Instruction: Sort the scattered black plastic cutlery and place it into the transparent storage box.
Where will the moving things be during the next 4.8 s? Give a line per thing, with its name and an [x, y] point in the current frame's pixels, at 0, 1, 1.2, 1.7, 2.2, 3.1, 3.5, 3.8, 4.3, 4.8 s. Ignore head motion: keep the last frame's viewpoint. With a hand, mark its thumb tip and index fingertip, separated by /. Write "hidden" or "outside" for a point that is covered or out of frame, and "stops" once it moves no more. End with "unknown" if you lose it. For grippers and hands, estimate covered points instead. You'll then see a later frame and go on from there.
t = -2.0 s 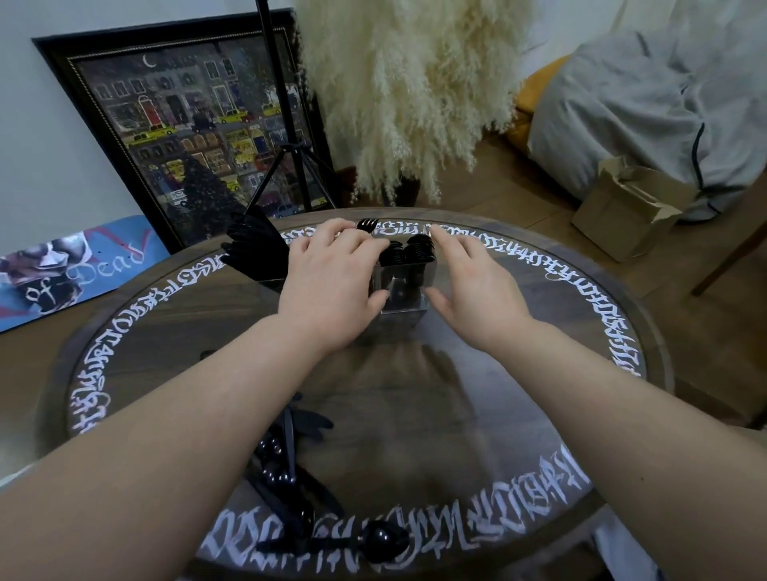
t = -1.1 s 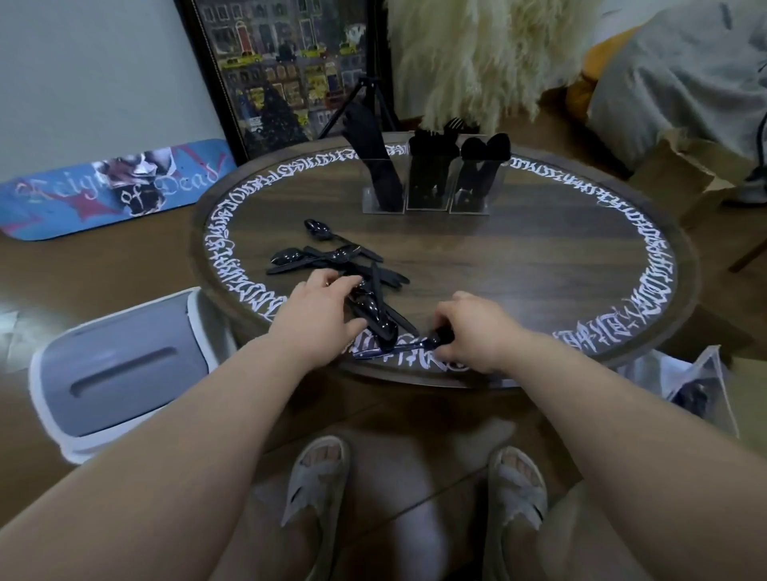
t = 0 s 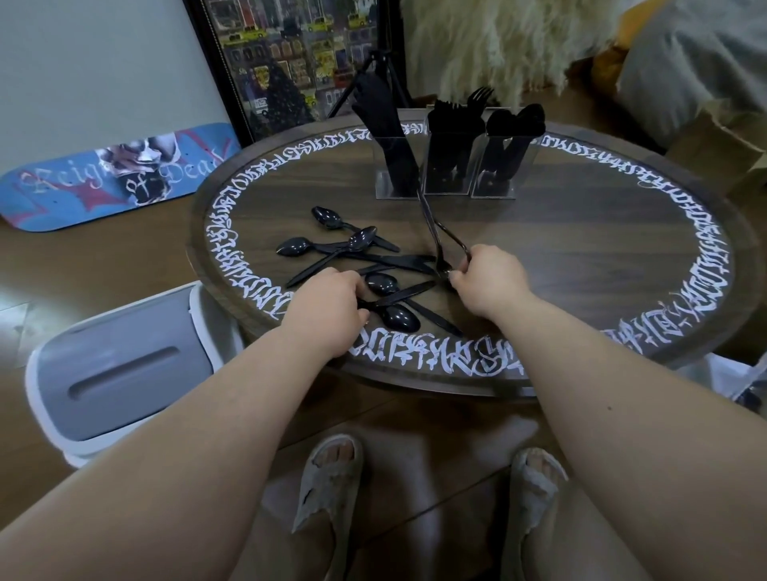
black plastic spoon: [453, 240] [544, 182] [515, 198] [510, 192] [485, 246] [468, 256] [467, 239] [481, 228] [588, 60] [517, 84]
black plastic spoon: [389, 298] [387, 204] [423, 251] [457, 259] [411, 228] [462, 258] [462, 242] [475, 231] [580, 70] [514, 91]
black plastic spoon: [433, 234] [466, 247] [465, 273] [467, 262] [413, 227] [466, 257] [466, 240] [482, 227] [595, 50] [519, 80]
left hand: [367, 303]/[363, 281] [390, 187]/[407, 182] [426, 236]/[456, 216] [464, 261]/[474, 249] [389, 224]/[400, 254] [450, 258]/[455, 276] [450, 240]/[451, 254] [460, 239]/[461, 252] [477, 148]/[467, 94] [464, 161]/[461, 106]
right hand: [452, 266]/[466, 268] [514, 244]/[513, 247] [492, 265]/[497, 266] [480, 249]/[493, 256] [528, 245]/[491, 234] [506, 227]/[492, 213] [518, 220]/[505, 205] [522, 212]/[517, 195] [651, 40]/[643, 12] [547, 46]/[535, 35]

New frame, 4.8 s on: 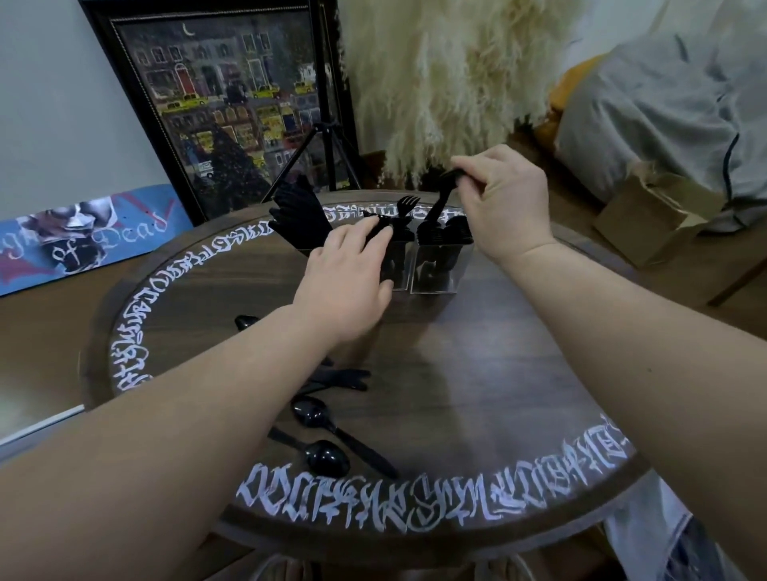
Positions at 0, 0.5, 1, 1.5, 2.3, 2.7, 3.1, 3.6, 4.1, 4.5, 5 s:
transparent cutlery storage box: [391, 265] [391, 265] [387, 263] [386, 264] [393, 310] stops
black plastic spoon: [436, 210] [425, 227] hidden hidden hidden hidden hidden hidden hidden hidden hidden
black plastic spoon: [436, 210] [425, 227] hidden hidden hidden hidden hidden hidden hidden hidden hidden
black plastic spoon: [436, 210] [425, 227] hidden hidden hidden hidden hidden hidden hidden hidden hidden
pair of black plastic knives: [326, 379] [326, 379] [326, 379] [326, 379] [326, 379] [326, 379] [326, 379] [323, 389] [377, 395] [406, 411] [412, 409]
black plastic spoon: [266, 367] [266, 367] [266, 367] [266, 367] [266, 367] [266, 367] [266, 367] [278, 377] [294, 368] [317, 360] [352, 365]
left hand: [391, 277]/[386, 220] [367, 276]/[366, 220] [352, 240]/[362, 219] [351, 246]/[361, 227] [358, 294]/[360, 257] [292, 376]/[277, 324] [230, 435]/[207, 375] [235, 419]/[242, 405] [252, 405]/[277, 397] [315, 396]/[315, 388] [345, 400]/[342, 414]
right hand: [464, 172]/[452, 157] [445, 196]/[425, 186] [422, 252]/[444, 195] [428, 246]/[451, 195] [431, 307]/[468, 225] [398, 364]/[414, 287] [299, 392]/[291, 348] [341, 402]/[345, 387] [385, 412]/[385, 405] [408, 442]/[406, 441] [446, 429]/[431, 428]

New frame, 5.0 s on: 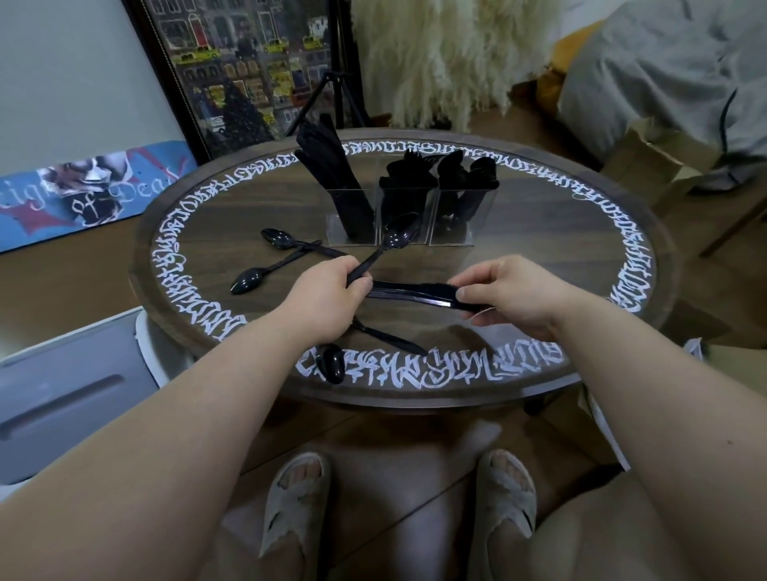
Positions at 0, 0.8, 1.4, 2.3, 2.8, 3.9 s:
pair of black plastic knives: [425, 295] [409, 241] [357, 122] hidden hidden hidden
black plastic spoon: [373, 258] [376, 289] [376, 289] [376, 289] [363, 288] [406, 296]
black plastic spoon: [383, 335] [383, 335] [383, 335] [383, 335] [383, 335] [411, 308]
black plastic spoon: [328, 349] [328, 349] [328, 349] [328, 349] [324, 338] [311, 298]
left hand: [370, 272]/[367, 287] [368, 250]/[383, 236] [308, 213]/[315, 171] [276, 251]/[290, 211] [310, 326]/[319, 297] [294, 296]/[301, 293]
right hand: [457, 295]/[445, 293] [456, 228]/[450, 210] [363, 76]/[354, 73] [358, 205]/[355, 202] [352, 309]/[362, 272] [403, 309]/[408, 306]

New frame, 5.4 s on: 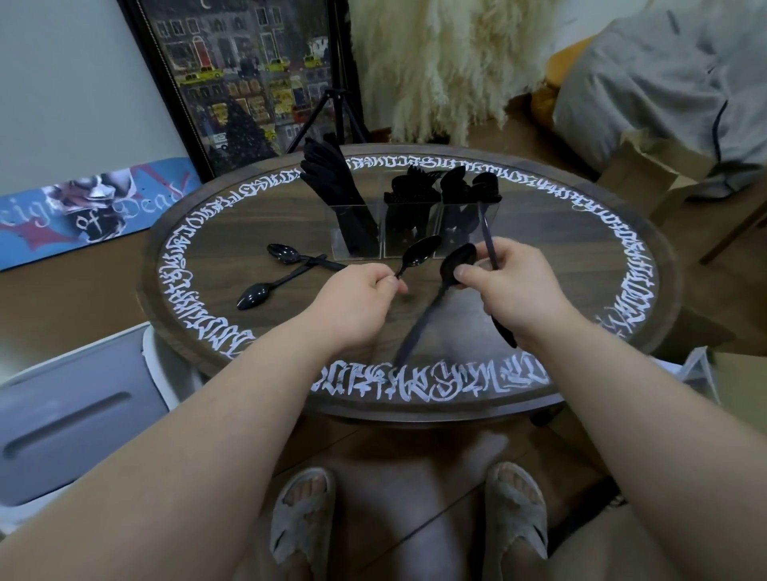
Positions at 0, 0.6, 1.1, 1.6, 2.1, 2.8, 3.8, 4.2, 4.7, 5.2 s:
black plastic spoon: [431, 308] [415, 260] [394, 256] [382, 251] [422, 282] [431, 256] [495, 161] [480, 198] hidden hidden
black plastic spoon: [494, 264] [477, 253] [438, 296] [435, 273] [425, 282] [432, 256] [496, 160] [481, 197] hidden hidden
black plastic spoon: [398, 273] [408, 265] [394, 256] [383, 251] [422, 282] [432, 256] [496, 160] [481, 197] hidden hidden
left hand: [391, 269]/[409, 288] [405, 261]/[415, 294] [410, 263]/[401, 287] [378, 253]/[382, 287] [420, 263]/[414, 306] [416, 261]/[409, 284] [467, 207]/[455, 148] [460, 198]/[460, 157] [425, 221]/[425, 172] [272, 299]/[253, 261]
right hand: [457, 264]/[455, 265] [450, 240]/[451, 270] [415, 304]/[448, 309] [484, 254]/[479, 248] [450, 258]/[462, 253] [483, 236]/[466, 214] [527, 113]/[509, 102] [486, 207]/[477, 165] [502, 206]/[503, 153] [319, 273]/[299, 246]

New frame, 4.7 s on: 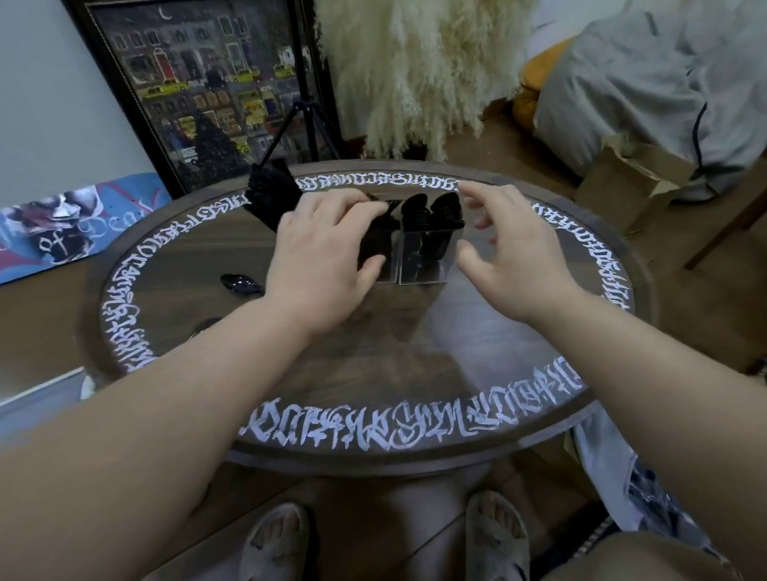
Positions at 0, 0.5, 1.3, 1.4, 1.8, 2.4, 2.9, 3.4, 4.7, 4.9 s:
black plastic spoon: [261, 291] [261, 291] [331, 339] [346, 342] [442, 368] [417, 359] [408, 317] [394, 310] [410, 219] hidden
black plastic spoon: [211, 323] [211, 323] [247, 333] [258, 325] [324, 303] [372, 348] [404, 321] [394, 312] [409, 219] hidden
left hand: [377, 258]/[375, 205] [221, 341]/[202, 299] [213, 319]/[226, 316] [226, 308]/[235, 308] [299, 286]/[311, 285] [372, 303]/[386, 311] [405, 306]/[429, 290] [393, 302]/[396, 323] [385, 258]/[381, 205] [388, 260]/[387, 204]
right hand: [459, 241]/[458, 184] [268, 313]/[248, 282] [324, 335]/[316, 335] [333, 329]/[334, 337] [429, 329]/[398, 311] [424, 309]/[425, 305] [430, 296]/[436, 295] [443, 287]/[426, 280] [416, 197]/[403, 180] [418, 210]/[404, 175]

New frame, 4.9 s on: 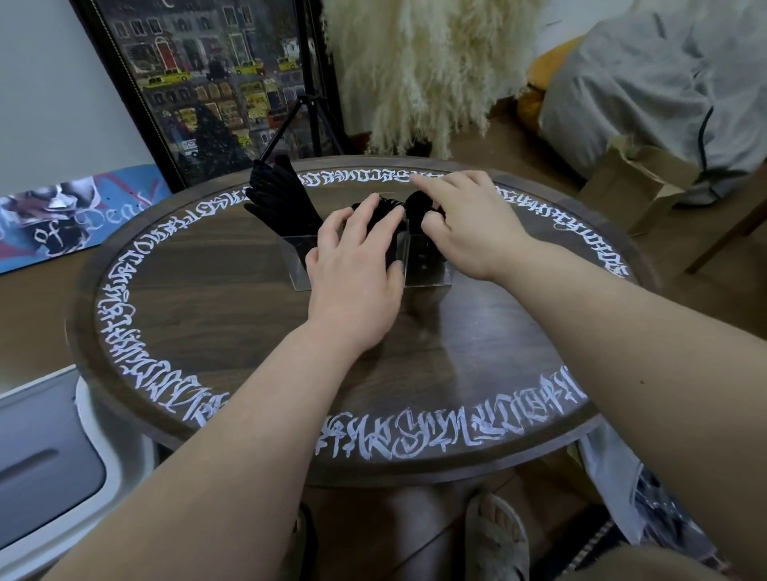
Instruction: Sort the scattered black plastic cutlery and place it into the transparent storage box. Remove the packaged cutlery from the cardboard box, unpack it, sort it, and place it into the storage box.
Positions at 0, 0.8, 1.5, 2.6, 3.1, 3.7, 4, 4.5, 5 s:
white plastic bag: [641, 497] [735, 512] [669, 463] [703, 480] [713, 464] [698, 458] stops
clear packets of black cutlery: hidden [712, 511] [662, 467] [684, 487] [745, 516] outside outside [515, 362] [470, 379]
left hand: [396, 259]/[396, 202] [704, 440]/[718, 377] [629, 447]/[634, 403] [683, 453]/[677, 415] [728, 511]/[705, 469] outside/[740, 485] outside [491, 378]/[494, 354] [463, 393]/[458, 325]
right hand: [428, 209]/[413, 173] [746, 470]/[742, 423] [692, 470]/[683, 465] [672, 479]/[676, 478] [724, 523]/[716, 509] outside/[759, 551] outside [496, 386]/[506, 367] [471, 368]/[530, 313]

